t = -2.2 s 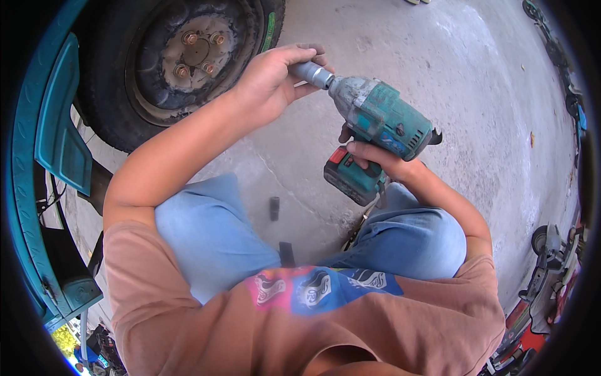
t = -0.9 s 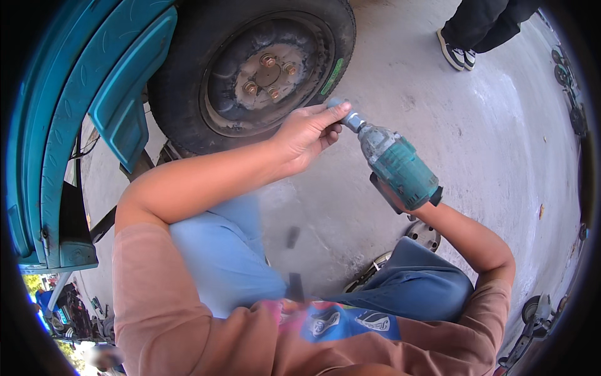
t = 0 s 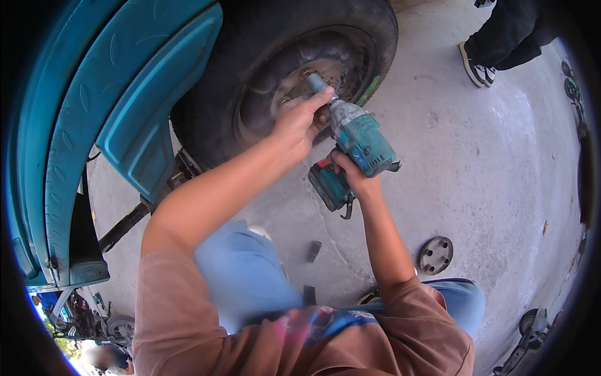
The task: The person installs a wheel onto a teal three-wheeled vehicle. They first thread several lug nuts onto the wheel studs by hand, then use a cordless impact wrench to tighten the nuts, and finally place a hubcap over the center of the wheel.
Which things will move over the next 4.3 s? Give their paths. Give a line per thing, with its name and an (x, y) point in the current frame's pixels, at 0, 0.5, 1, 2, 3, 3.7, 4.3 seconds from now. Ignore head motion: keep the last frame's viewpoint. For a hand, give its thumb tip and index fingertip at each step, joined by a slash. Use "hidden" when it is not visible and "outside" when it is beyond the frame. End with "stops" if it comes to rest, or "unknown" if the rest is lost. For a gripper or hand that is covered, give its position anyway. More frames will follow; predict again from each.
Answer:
teal cordless impact wrench: (357, 139) (356, 138) (362, 137) (364, 147) (358, 140) (361, 170) (363, 174)
left hand: (330, 90)/(327, 95) (307, 110)/(315, 112) (273, 182)/(270, 177) (267, 176)/(261, 161) (319, 79)/(323, 84) (320, 119)/(330, 126) (323, 125)/(325, 129)
right hand: (334, 155)/(336, 150) (332, 152)/(334, 143) (336, 152)/(339, 151) (336, 161)/(337, 150) (349, 149)/(353, 133) (342, 186)/(340, 183) (338, 188)/(336, 179)

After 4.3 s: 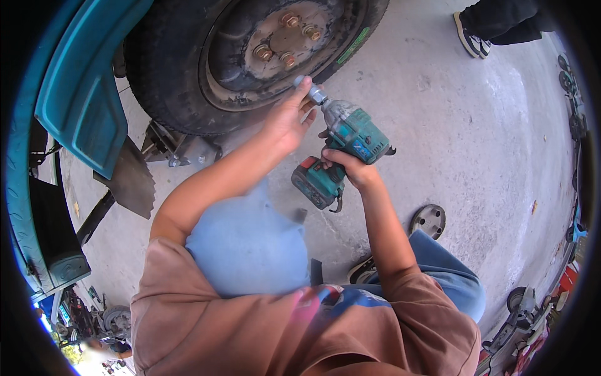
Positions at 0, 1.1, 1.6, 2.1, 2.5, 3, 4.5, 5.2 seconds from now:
teal cordless impact wrench: (353, 133) (332, 122) (334, 125) (332, 129) (332, 128) (331, 126) (353, 128) (364, 119)
left hand: (308, 78)/(309, 84) (289, 79)/(298, 84) (263, 130)/(260, 124) (262, 131)/(258, 127) (261, 129)/(258, 128) (260, 127)/(257, 127) (309, 112)/(315, 121) (324, 164)/(312, 142)
right hand: (325, 149)/(322, 139) (308, 136)/(312, 126) (309, 133)/(310, 135) (307, 136)/(308, 125) (307, 133)/(310, 121) (305, 133)/(308, 121) (331, 139)/(326, 131) (347, 130)/(345, 124)

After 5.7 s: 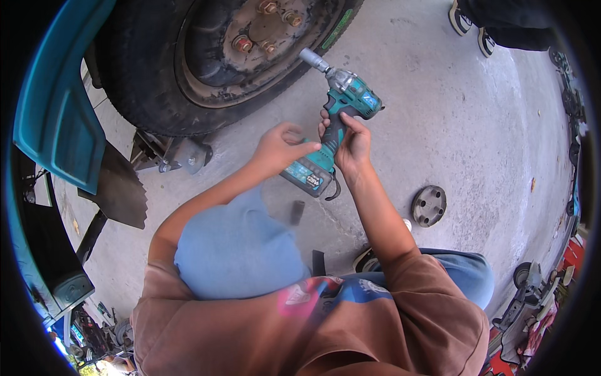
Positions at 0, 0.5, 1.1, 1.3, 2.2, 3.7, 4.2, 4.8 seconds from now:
teal cordless impact wrench: (348, 100) (358, 96) (364, 96) (362, 94) (363, 97) (372, 129) (342, 114) (309, 108)
left hand: (316, 148)/(299, 132) (320, 152)/(301, 126) (318, 153)/(303, 128) (317, 152)/(302, 127) (314, 158)/(300, 135) (269, 90)/(290, 97) (257, 102)/(266, 104) (249, 50)/(274, 52)
right hand: (343, 114)/(331, 106) (356, 104)/(338, 103) (348, 110)/(338, 106) (347, 110)/(339, 103) (331, 121)/(324, 101) (333, 128)/(339, 112) (311, 128)/(313, 118) (291, 122)/(290, 106)

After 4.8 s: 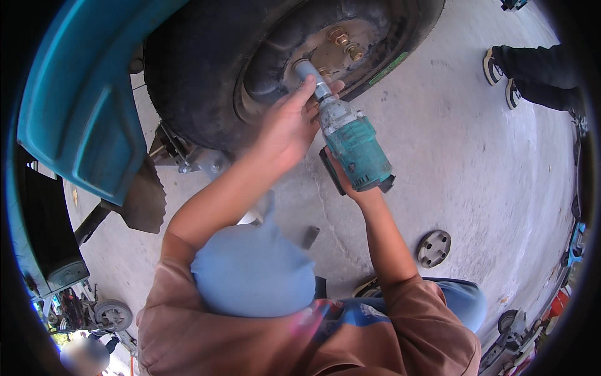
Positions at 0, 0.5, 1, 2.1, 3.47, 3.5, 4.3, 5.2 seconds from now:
teal cordless impact wrench: (352, 147) (351, 148) (352, 155) (352, 155) (349, 143) (349, 142) (392, 149) (413, 144)
left hand: (307, 75)/(328, 81) (279, 149)/(283, 150) (262, 155)/(258, 139) (262, 150)/(257, 138) (303, 72)/(320, 76) (302, 69)/(317, 73) (311, 108)/(320, 116) (318, 127)/(324, 128)
right hand: (329, 154)/(332, 139) (321, 148)/(327, 135) (331, 145)/(332, 130) (338, 141)/(334, 126) (348, 133)/(353, 109) (348, 133)/(353, 109) (361, 158)/(364, 144) (379, 152)/(384, 139)

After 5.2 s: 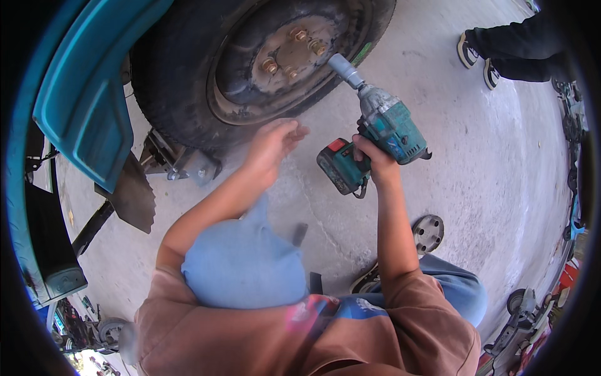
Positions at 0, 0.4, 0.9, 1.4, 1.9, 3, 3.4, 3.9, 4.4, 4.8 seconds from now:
teal cordless impact wrench: (387, 128) (383, 126) (368, 133) (372, 131) (368, 115) (362, 108) (362, 111) stops
left hand: (293, 122)/(299, 123) (316, 127)/(314, 122) (354, 148)/(353, 131) (321, 126)/(323, 122) (294, 127)/(298, 129) (257, 144)/(253, 142) stops
right hand: (354, 139)/(358, 127) (356, 141)/(351, 127) (335, 159)/(331, 146) (339, 141)/(342, 131) (335, 123)/(339, 116) (327, 117)/(332, 113) (329, 119)/(333, 115) (331, 120)/(334, 116) (331, 120)/(333, 119) (338, 119)/(340, 109)

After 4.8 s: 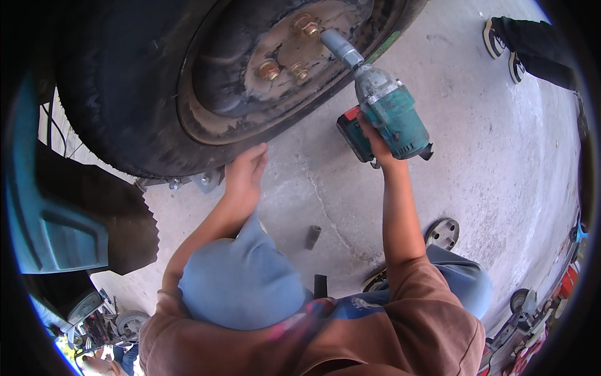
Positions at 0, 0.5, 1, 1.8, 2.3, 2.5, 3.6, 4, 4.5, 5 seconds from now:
teal cordless impact wrench: (389, 114) (386, 107) (388, 120) (389, 139) (378, 136) (368, 132) (368, 119) (372, 119) (378, 128) (378, 127)
left hand: (261, 145)/(258, 144) (314, 111)/(320, 112) (355, 47)/(353, 53) (315, 37)/(328, 44) (327, 55)/(338, 65) (320, 52)/(324, 59) (309, 34)/(319, 42) (273, 157)/(282, 161) (244, 162)/(235, 140) (243, 163)/(233, 140)
right hand: (356, 121)/(360, 108) (359, 116)/(362, 106) (360, 118)/(366, 112) (359, 142)/(365, 145) (344, 143)/(351, 131) (334, 144)/(342, 130) (327, 133)/(332, 120) (330, 128)/(335, 122) (332, 137)/(334, 123) (332, 138)/(334, 122)

